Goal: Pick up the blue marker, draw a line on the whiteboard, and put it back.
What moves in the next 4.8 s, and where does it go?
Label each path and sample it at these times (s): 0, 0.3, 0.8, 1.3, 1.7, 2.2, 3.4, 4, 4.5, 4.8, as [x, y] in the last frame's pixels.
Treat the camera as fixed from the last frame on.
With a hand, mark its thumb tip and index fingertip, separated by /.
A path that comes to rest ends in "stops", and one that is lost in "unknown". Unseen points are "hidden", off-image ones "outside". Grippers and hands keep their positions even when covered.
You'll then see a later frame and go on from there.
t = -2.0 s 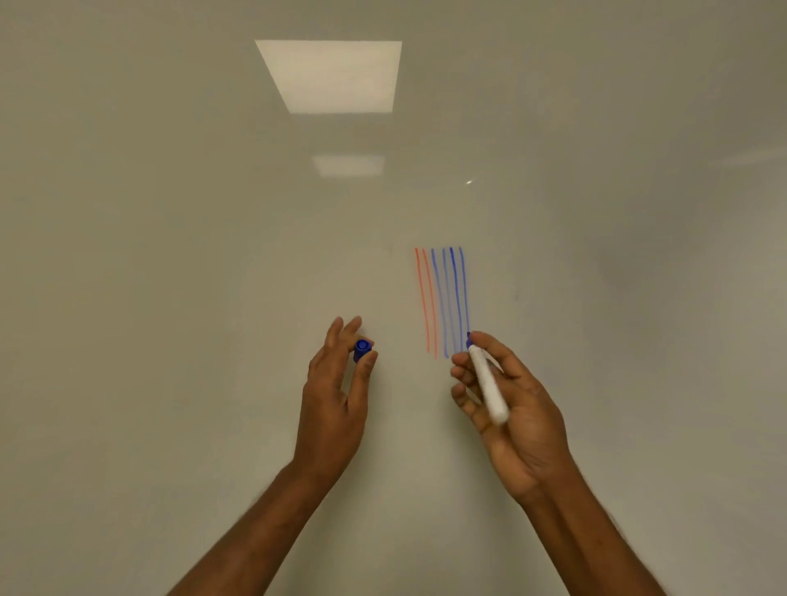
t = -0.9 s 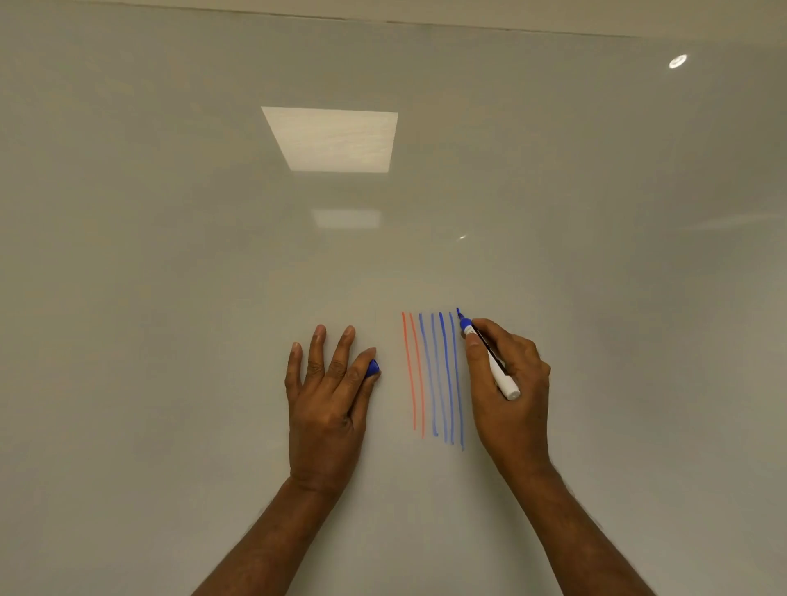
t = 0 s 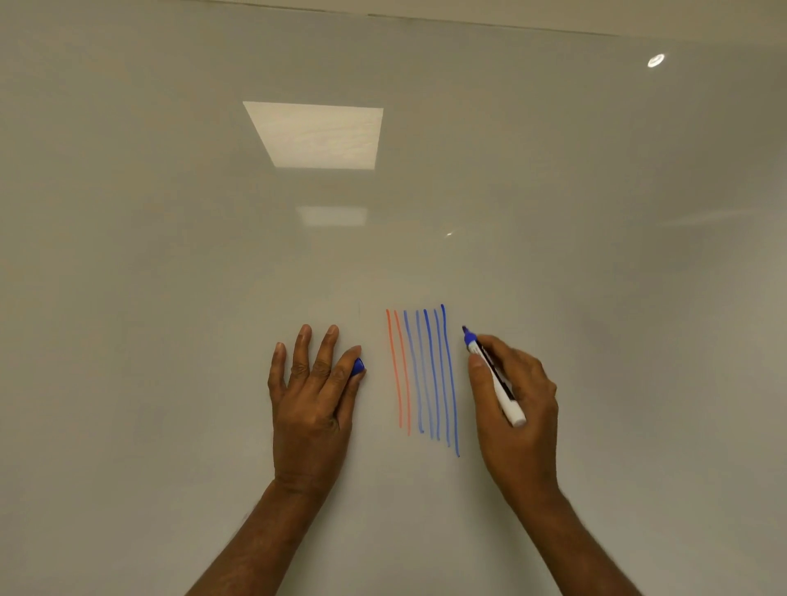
blue marker with black label: [496, 379] [482, 340] [500, 479] [501, 494] [382, 532] [273, 580] outside outside outside outside
left hand: [356, 370]/[348, 344] [353, 372]/[346, 343] [355, 372]/[346, 343] [354, 377]/[347, 346] [296, 429]/[310, 415] [222, 504]/[256, 488] outside outside outside outside
right hand: [479, 364]/[482, 339] [469, 325]/[469, 303] [479, 463]/[478, 438] [473, 475]/[473, 467] [380, 532]/[363, 494] [270, 581]/[257, 547] outside outside outside outside

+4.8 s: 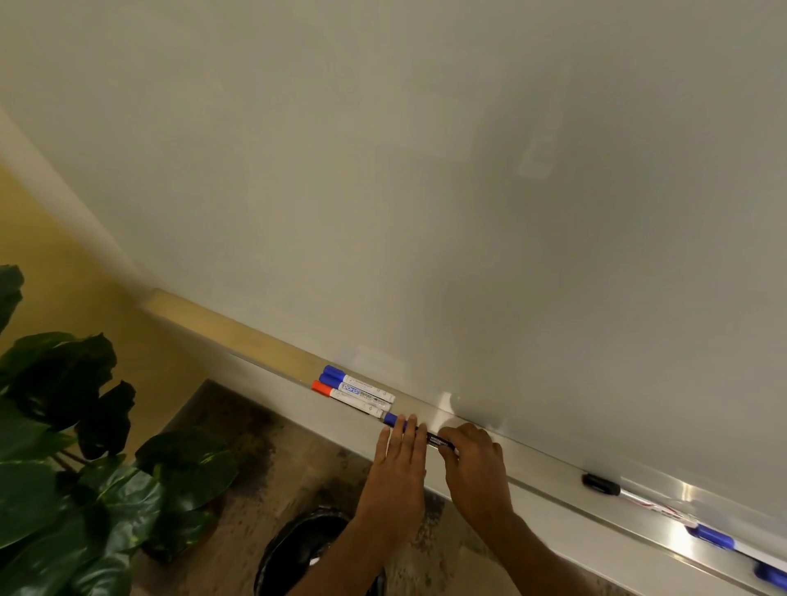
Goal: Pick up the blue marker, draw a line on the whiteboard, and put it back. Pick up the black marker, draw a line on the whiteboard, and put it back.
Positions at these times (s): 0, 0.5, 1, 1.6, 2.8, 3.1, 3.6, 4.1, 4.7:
black-capped white marker: [638, 500] [638, 500] [638, 500] [615, 492] [782, 459] outside hidden hidden hidden
left hand: [427, 462]/[416, 419] [442, 472]/[425, 438] [546, 500]/[519, 441] [632, 539]/[593, 470] outside outside unknown
right hand: [441, 441]/[439, 433] [479, 458]/[473, 447] [606, 511]/[604, 493] [631, 548]/[631, 508] outside outside unknown

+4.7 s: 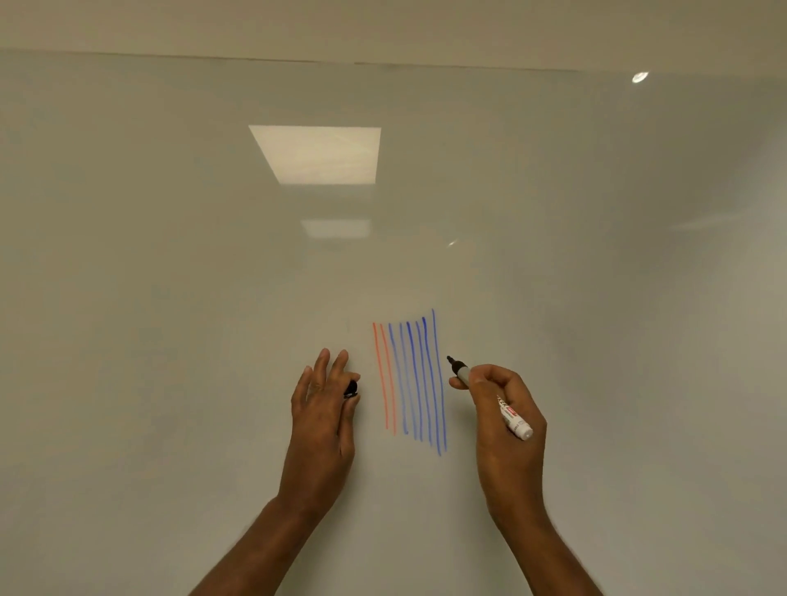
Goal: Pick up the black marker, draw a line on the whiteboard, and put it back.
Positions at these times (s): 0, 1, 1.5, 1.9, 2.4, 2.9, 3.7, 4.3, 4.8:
black-capped white marker: [491, 399] [474, 424] [493, 473] [467, 343] [476, 431] [497, 502] [358, 555] outside outside
left hand: [349, 398]/[351, 365] [356, 391]/[349, 364] [356, 392]/[348, 364] [355, 393]/[348, 364] [357, 392]/[349, 365] [355, 392]/[349, 366] [290, 485]/[316, 475] [242, 568]/[271, 544] outside
right hand: [477, 377]/[468, 376] [458, 409]/[460, 395] [466, 454]/[476, 444] [453, 337]/[459, 318] [461, 424]/[465, 399] [469, 512]/[466, 478] [353, 546]/[337, 523] outside/[277, 589] outside

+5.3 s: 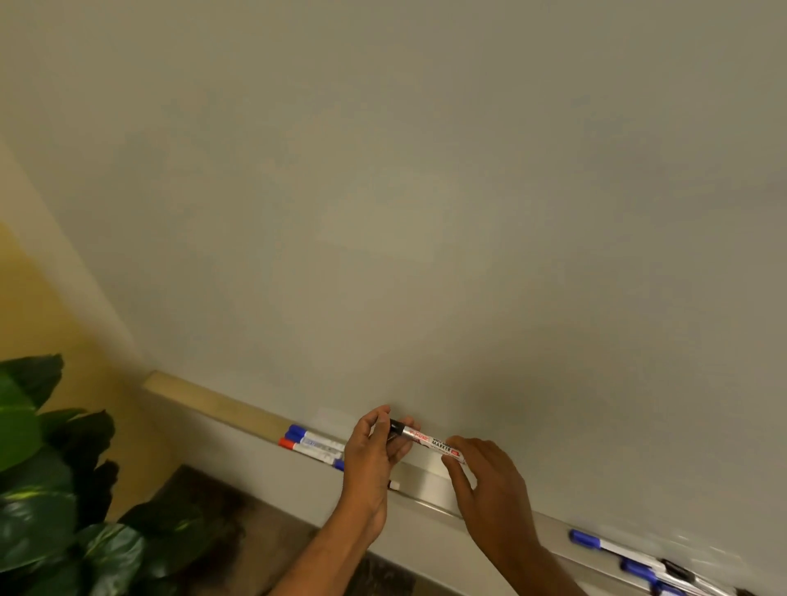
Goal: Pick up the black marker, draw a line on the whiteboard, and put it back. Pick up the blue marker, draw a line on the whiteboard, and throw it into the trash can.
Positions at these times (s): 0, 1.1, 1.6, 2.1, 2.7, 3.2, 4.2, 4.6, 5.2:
black-capped white marker: [425, 440] [375, 469] [372, 466] [366, 467] [366, 467] [366, 467] [366, 467] [366, 467] hidden
blue marker with black label: [614, 549] [614, 549] [614, 549] [614, 549] [614, 549] [614, 549] [591, 509] [635, 442] [764, 342]
left hand: [386, 420]/[394, 410] [378, 505]/[371, 474] [380, 489]/[368, 464] [404, 495]/[388, 485] [524, 544]/[494, 488] [591, 574]/[557, 511] [576, 502]/[571, 477] [632, 418]/[648, 412] outside
right hand: [451, 457]/[446, 448] [391, 471]/[390, 464] [385, 469]/[392, 473] [420, 494]/[424, 488] [544, 548]/[549, 527] [607, 572]/[608, 553] [588, 515]/[587, 491] [646, 446]/[642, 419] outside/[777, 393]

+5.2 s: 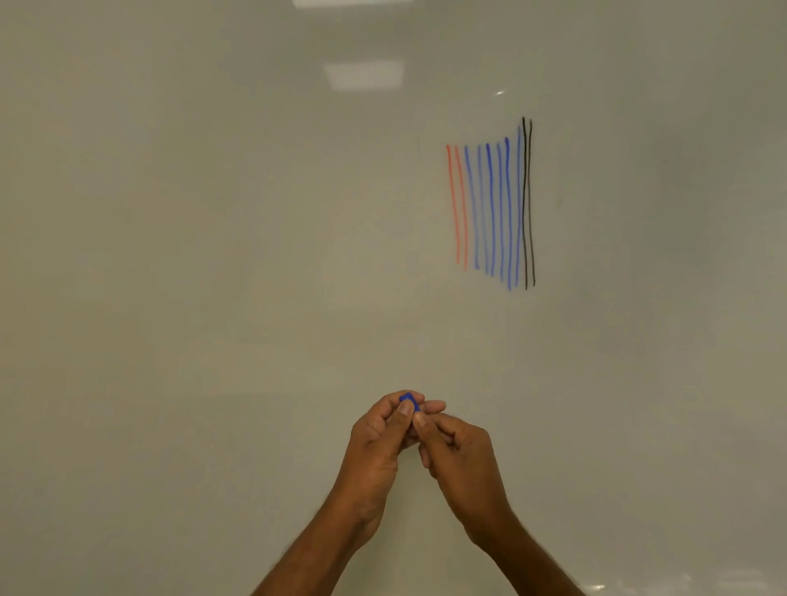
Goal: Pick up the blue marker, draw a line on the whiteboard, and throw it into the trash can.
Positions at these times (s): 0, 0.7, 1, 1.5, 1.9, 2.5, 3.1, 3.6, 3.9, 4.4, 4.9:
blue marker with black label: [418, 417] [438, 386] [477, 383] [598, 250] [602, 195] [578, 155] [584, 309] [586, 154] [584, 196] [586, 320] [478, 302]
left hand: [407, 403]/[425, 400] [422, 364]/[438, 362] [412, 317]/[418, 313] [405, 248]/[404, 227] [408, 222]/[400, 186] [415, 221]/[404, 190] [418, 223]/[403, 193] [419, 224]/[406, 196] [419, 224]/[406, 197] [413, 229]/[410, 199] [376, 271]/[386, 258]
right hand: [420, 414]/[413, 450] [441, 383]/[436, 418] [481, 356]/[454, 368] [593, 226]/[557, 217] [592, 173]/[587, 172] [568, 139]/[564, 132] [566, 302]/[572, 280] [573, 148]/[576, 126] [569, 188]/[573, 167] [554, 313]/[559, 303] [479, 289]/[457, 284]

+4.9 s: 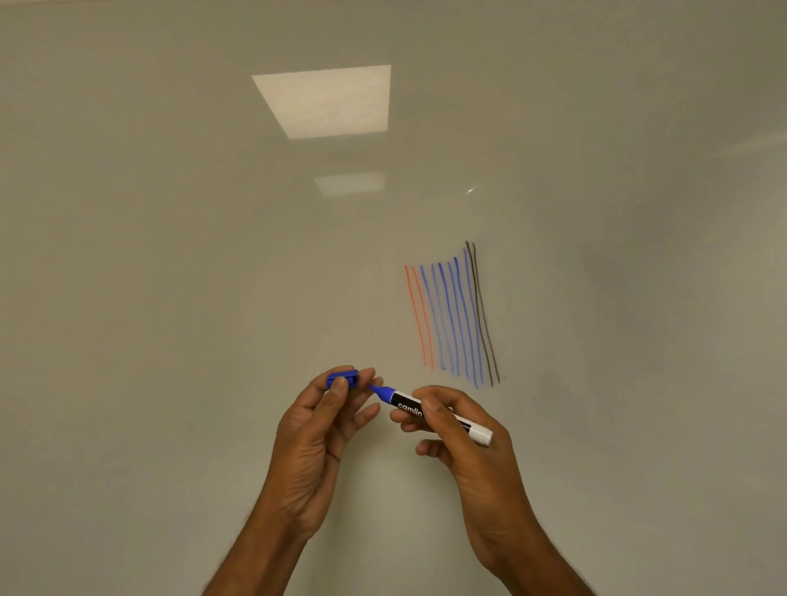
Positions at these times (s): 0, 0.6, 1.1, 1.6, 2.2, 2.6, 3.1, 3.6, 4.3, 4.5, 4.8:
blue marker with black label: [432, 415] [369, 453] [332, 511] outside outside outside outside outside hidden hidden hidden
left hand: [341, 386]/[352, 371] [310, 431]/[336, 424] [279, 493]/[303, 482] outside outside outside outside outside outside outside outside
right hand: [433, 402]/[416, 395] [377, 440]/[363, 434] [338, 494]/[327, 496] outside outside outside outside outside outside outside outside

